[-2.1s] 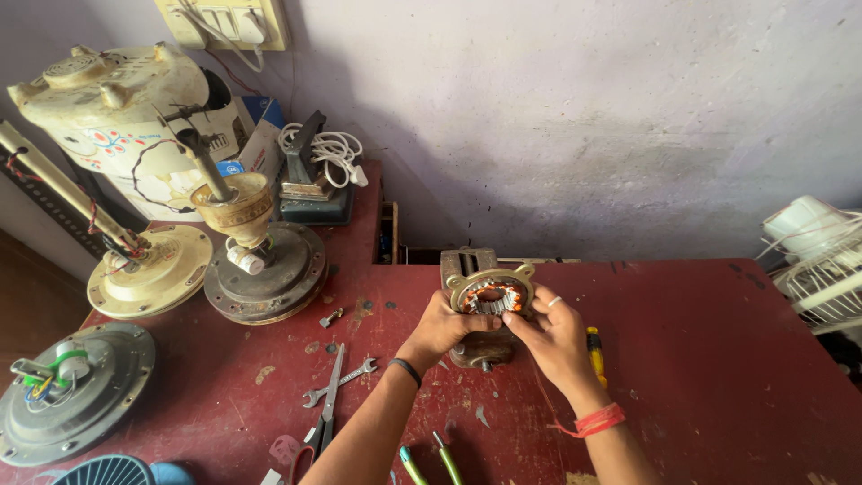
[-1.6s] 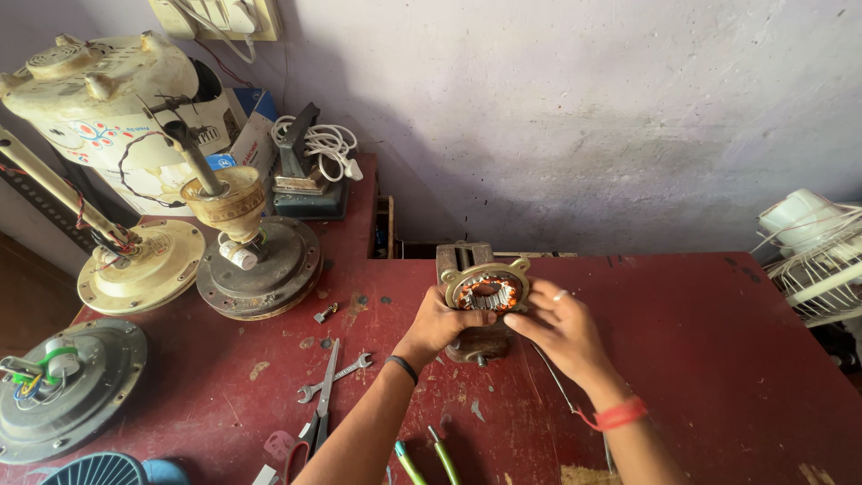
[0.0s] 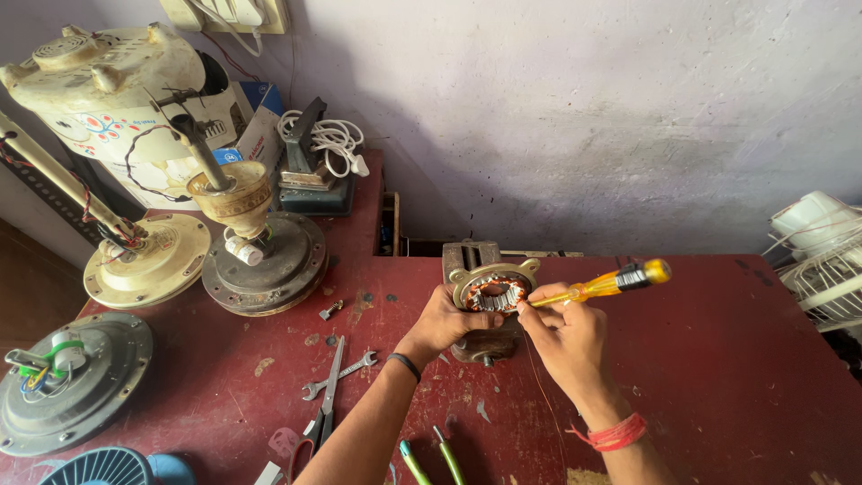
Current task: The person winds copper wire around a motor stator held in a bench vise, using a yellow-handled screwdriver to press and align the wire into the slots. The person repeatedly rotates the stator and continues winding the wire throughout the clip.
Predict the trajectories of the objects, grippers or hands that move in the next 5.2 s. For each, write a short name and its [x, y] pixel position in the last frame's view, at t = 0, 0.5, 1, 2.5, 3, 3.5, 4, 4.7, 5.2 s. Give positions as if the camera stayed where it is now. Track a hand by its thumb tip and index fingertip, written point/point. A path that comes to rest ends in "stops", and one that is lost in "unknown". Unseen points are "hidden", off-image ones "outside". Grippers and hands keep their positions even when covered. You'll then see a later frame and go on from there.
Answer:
yellow-handled screwdriver: [587, 290] [564, 335] [561, 377] [595, 326] [567, 377] [558, 394] [539, 395] [647, 338] [571, 324]
left hand: [498, 322]/[501, 295] [498, 322]/[500, 299] [499, 321]/[499, 297] [501, 321]/[500, 298] [501, 320]/[500, 294] [501, 319]/[499, 293] [500, 317]/[499, 293] [500, 319]/[495, 273] [503, 311]/[495, 274]
right hand: [521, 304]/[526, 298] [514, 319]/[518, 317] [509, 338]/[515, 333] [527, 320]/[528, 320] [517, 331]/[524, 328] [515, 334]/[524, 334] [509, 330]/[513, 327] [603, 285]/[597, 273] [507, 320]/[520, 293]

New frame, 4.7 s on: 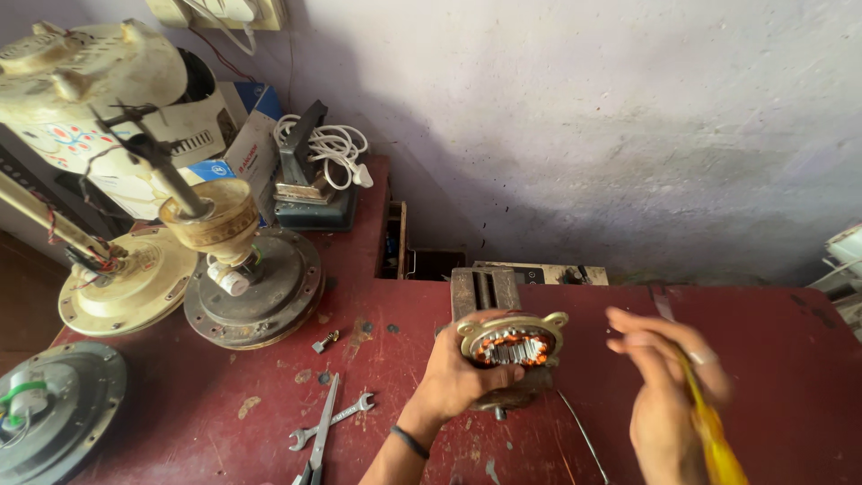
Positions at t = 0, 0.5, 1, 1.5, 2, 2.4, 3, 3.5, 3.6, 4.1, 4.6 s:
yellow-handled screwdriver: [706, 420] [605, 378] [611, 401] [621, 406] [623, 414] [776, 363] [603, 246] [531, 231] [524, 230] [535, 237] [662, 314]
left hand: [520, 378]/[514, 318] [523, 369]/[515, 320] [528, 376]/[516, 324] [531, 376]/[512, 327] [523, 376]/[514, 339] [520, 379]/[510, 337] [520, 371]/[511, 333] [524, 369]/[514, 335] [526, 370]/[513, 335] [525, 372]/[516, 336] [521, 375]/[524, 324]
right hand: [647, 343]/[640, 327] [528, 372]/[542, 338] [532, 370]/[547, 337] [535, 366]/[550, 340] [537, 370]/[548, 337] [652, 286]/[628, 271] [557, 278]/[542, 302] [523, 296]/[523, 314] [516, 296]/[525, 320] [521, 302]/[531, 320] [629, 332]/[626, 365]

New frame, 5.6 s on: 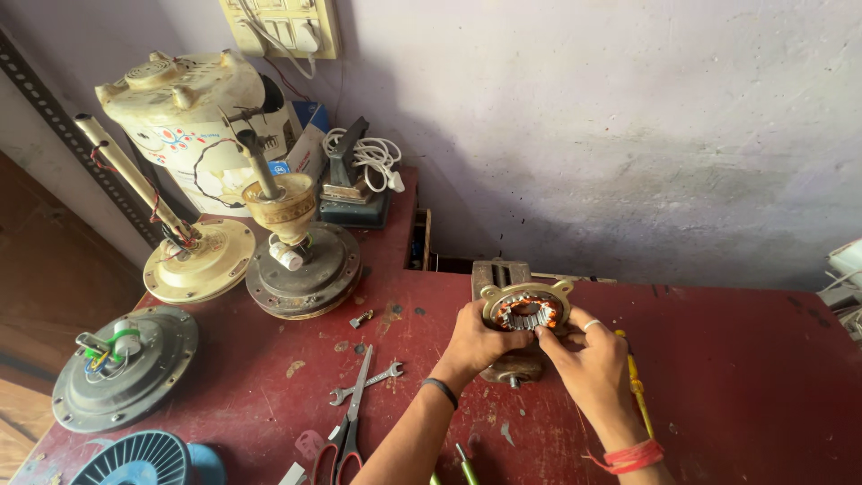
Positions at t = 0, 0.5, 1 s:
right hand: [540, 328]/[553, 308] [553, 340]/[571, 318] [568, 459]/[578, 465]

